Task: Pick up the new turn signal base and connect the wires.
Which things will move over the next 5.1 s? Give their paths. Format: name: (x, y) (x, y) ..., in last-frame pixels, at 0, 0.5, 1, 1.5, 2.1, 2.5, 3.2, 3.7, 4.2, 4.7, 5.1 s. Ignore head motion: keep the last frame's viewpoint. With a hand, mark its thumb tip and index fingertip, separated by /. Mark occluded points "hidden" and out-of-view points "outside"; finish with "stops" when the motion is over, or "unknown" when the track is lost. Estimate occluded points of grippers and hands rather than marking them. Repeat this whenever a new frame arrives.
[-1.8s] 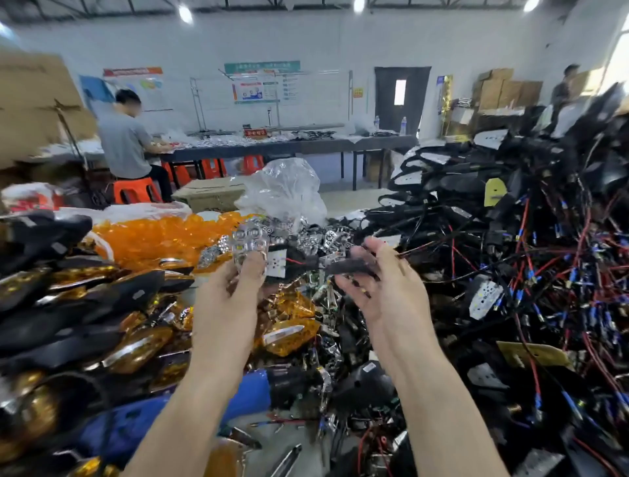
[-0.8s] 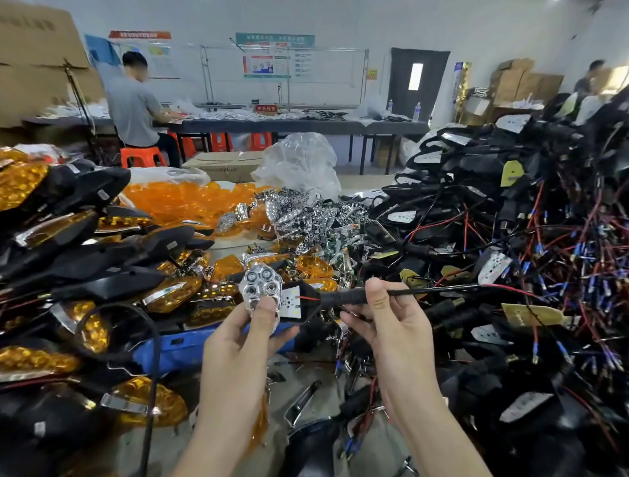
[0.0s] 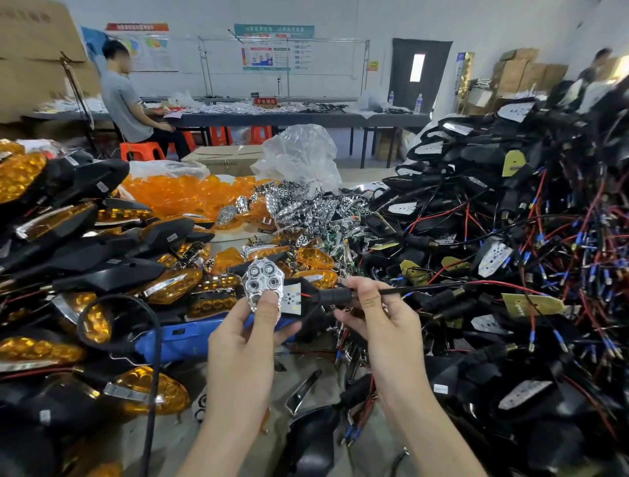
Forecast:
black turn signal base with wires and LED board: (301, 297) (295, 298) (291, 298) (293, 299) (302, 307) (316, 311) (322, 306) (316, 310) stops
chrome LED reflector: (263, 283) (255, 283) (251, 284) (255, 285) (268, 290) (285, 287) (243, 298) (264, 322) stops
left hand: (272, 291)/(264, 291) (266, 289)/(274, 298) (262, 289)/(273, 309) (263, 288)/(279, 306) (279, 300)/(293, 296) (291, 299)/(306, 294) (260, 310)/(267, 294) (295, 306)/(298, 329) (292, 306)/(296, 334) (291, 308)/(298, 331) (289, 308)/(300, 329)
right hand: (366, 279)/(345, 279) (392, 277)/(365, 289) (440, 275)/(416, 279) (363, 282)/(352, 282) (368, 286)/(344, 287) (320, 310)/(332, 295) (324, 306)/(351, 283) (314, 308)/(348, 273) (315, 310)/(344, 276) (316, 311)/(345, 276) (357, 289)/(332, 283)

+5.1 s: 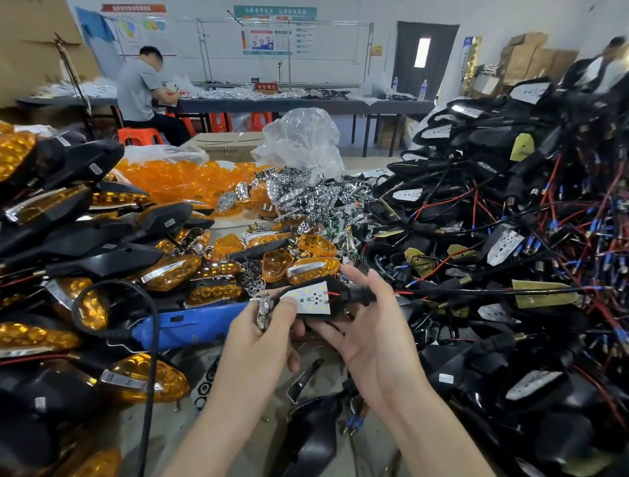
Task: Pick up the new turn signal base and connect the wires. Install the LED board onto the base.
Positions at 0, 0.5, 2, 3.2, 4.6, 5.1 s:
black turn signal base with wires and LED board: (316, 298) (321, 294) (330, 301) (328, 303) (330, 298) (324, 296)
chrome LED reflector: (263, 311) (258, 291) (315, 301) (310, 307) (314, 292) (310, 292)
left hand: (291, 296)/(302, 316) (241, 271)/(262, 279) (318, 316)/(316, 274) (317, 331)/(317, 289) (300, 294)/(301, 269) (294, 296)/(299, 268)
right hand: (361, 276)/(335, 271) (379, 273)/(341, 276) (369, 274)/(335, 281) (361, 273)/(328, 283) (336, 280)/(337, 276) (337, 282)/(335, 274)

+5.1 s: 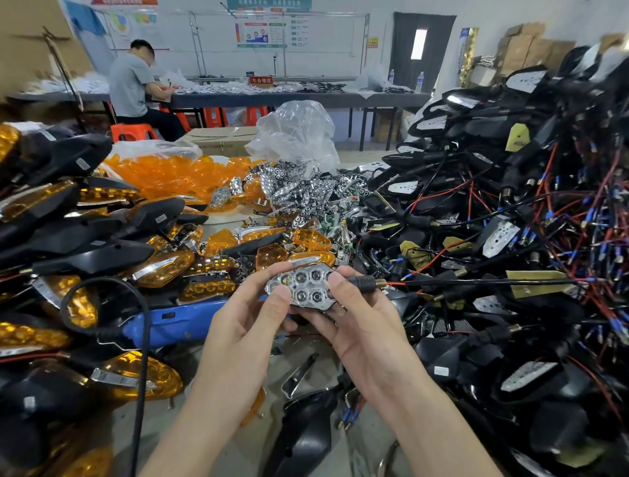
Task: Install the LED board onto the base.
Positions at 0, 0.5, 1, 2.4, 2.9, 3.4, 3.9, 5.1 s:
black turn signal base with wires and LED board: (316, 291) (302, 292) (286, 286) (286, 284) (281, 285) (270, 291) (265, 290) hidden
chrome LED reflector: (303, 287) (285, 286) (266, 283) (265, 284) (260, 285) (247, 290) (242, 290) hidden
left hand: (286, 292)/(291, 263) (296, 287)/(283, 260) (268, 283)/(259, 262) (275, 282)/(262, 256) (283, 279)/(272, 268) (281, 285)/(275, 274) (272, 281)/(273, 274) unknown
right hand: (330, 277)/(329, 269) (320, 277)/(314, 270) (350, 270)/(332, 275) (359, 270)/(346, 273) (352, 272)/(342, 278) (342, 277)/(331, 282) (341, 278)/(328, 281) (397, 6)/(378, 1)

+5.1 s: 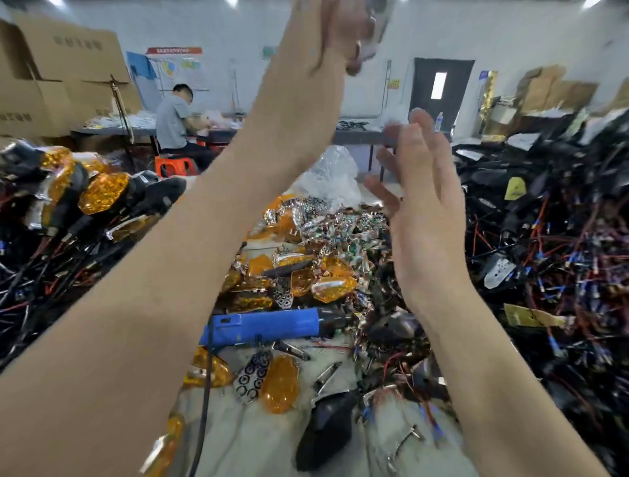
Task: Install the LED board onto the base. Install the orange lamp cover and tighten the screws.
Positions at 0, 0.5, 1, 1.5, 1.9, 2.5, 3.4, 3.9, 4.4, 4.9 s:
black turn signal base with wires and LED board: hidden (408, 306) (398, 315) (398, 313) (383, 321) (385, 320) (392, 315) (387, 317) (379, 326) (382, 319)
chrome LED reflector: hidden (409, 301) (398, 310) (398, 307) (384, 315) (384, 313) (387, 308) (381, 313) (371, 319) hidden
orange lamp cover: (280, 384) (280, 384) (280, 384) (283, 369) (350, 311) (351, 313) (352, 316) (358, 318) (371, 317) (375, 312)

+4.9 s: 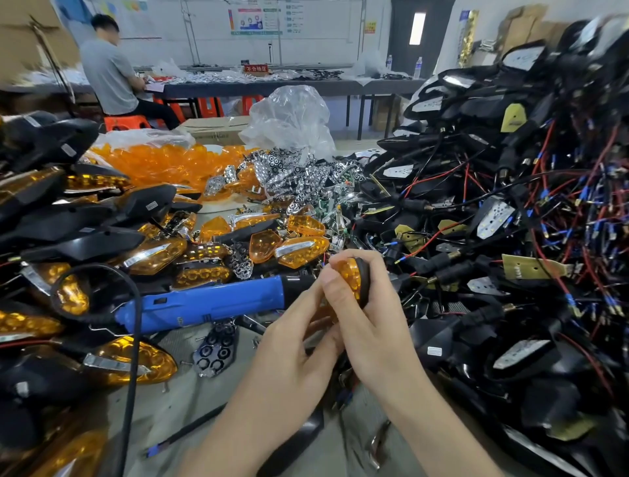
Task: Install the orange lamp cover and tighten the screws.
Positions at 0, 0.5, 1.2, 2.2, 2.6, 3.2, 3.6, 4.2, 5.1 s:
black turn signal base with wires and LED board: (358, 287) (326, 277) (348, 328) (345, 309) (331, 309) (356, 304) (375, 305) (377, 315) (345, 314)
orange lamp cover: (342, 283) (324, 282) (339, 313) (340, 302) (327, 307) (346, 299) (375, 293) (377, 301) (344, 299)
chrome trim strip: (291, 359) (291, 359) (291, 359) (291, 359) (291, 359) (291, 359) (291, 359) (291, 359) (308, 280)
left hand: (344, 324)/(360, 274) (330, 294)/(328, 251) (335, 302)/(366, 292) (339, 289)/(364, 291) (316, 295)/(347, 304) (331, 291)/(360, 304) (252, 287)/(270, 307) (279, 333)/(277, 319) (302, 290)/(313, 273)
right hand: (324, 273)/(327, 263) (344, 267)/(319, 244) (310, 290)/(328, 306) (327, 278)/(314, 272) (313, 283)/(308, 277) (342, 264)/(333, 268) (384, 247)/(386, 266) (378, 251)/(383, 271) (357, 249)/(345, 263)

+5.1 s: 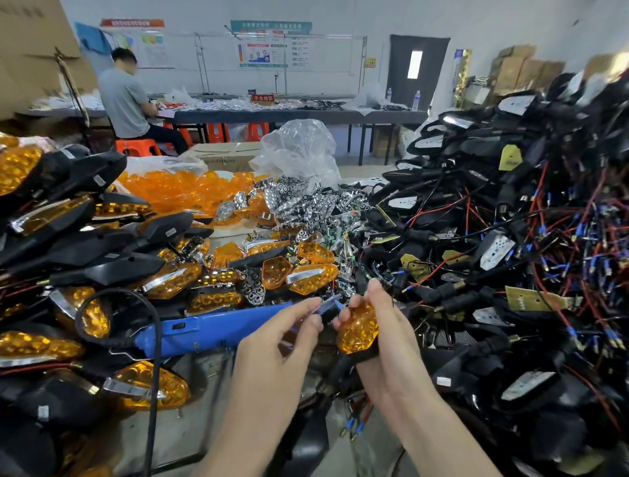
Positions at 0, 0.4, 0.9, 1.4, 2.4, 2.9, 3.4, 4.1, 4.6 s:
black turn signal base with wires and LED board: (358, 342) (360, 341) (363, 341) (365, 341) (367, 337) (368, 340) (362, 336) (357, 321) (396, 313)
orange lamp cover: (359, 329) (360, 327) (361, 327) (363, 325) (360, 324) (364, 327) (358, 320) (352, 303) hidden
chrome trim strip: (324, 309) (326, 309) (323, 309) (335, 308) (348, 308) (358, 317) (347, 318) (342, 308) hidden
left hand: (317, 318)/(328, 302) (319, 316)/(328, 292) (307, 312)/(323, 300) (322, 321)/(332, 304) (339, 326)/(343, 305) (349, 331)/(358, 311) (364, 360)/(343, 310) (365, 343)/(359, 311) (329, 341)/(332, 351)
right hand: (370, 280)/(357, 293) (366, 281)/(357, 296) (368, 284)/(357, 299) (372, 280)/(361, 302) (381, 281)/(360, 298) (384, 277)/(365, 298) (390, 278)/(361, 292) (387, 276)/(358, 277) (411, 267)/(399, 281)

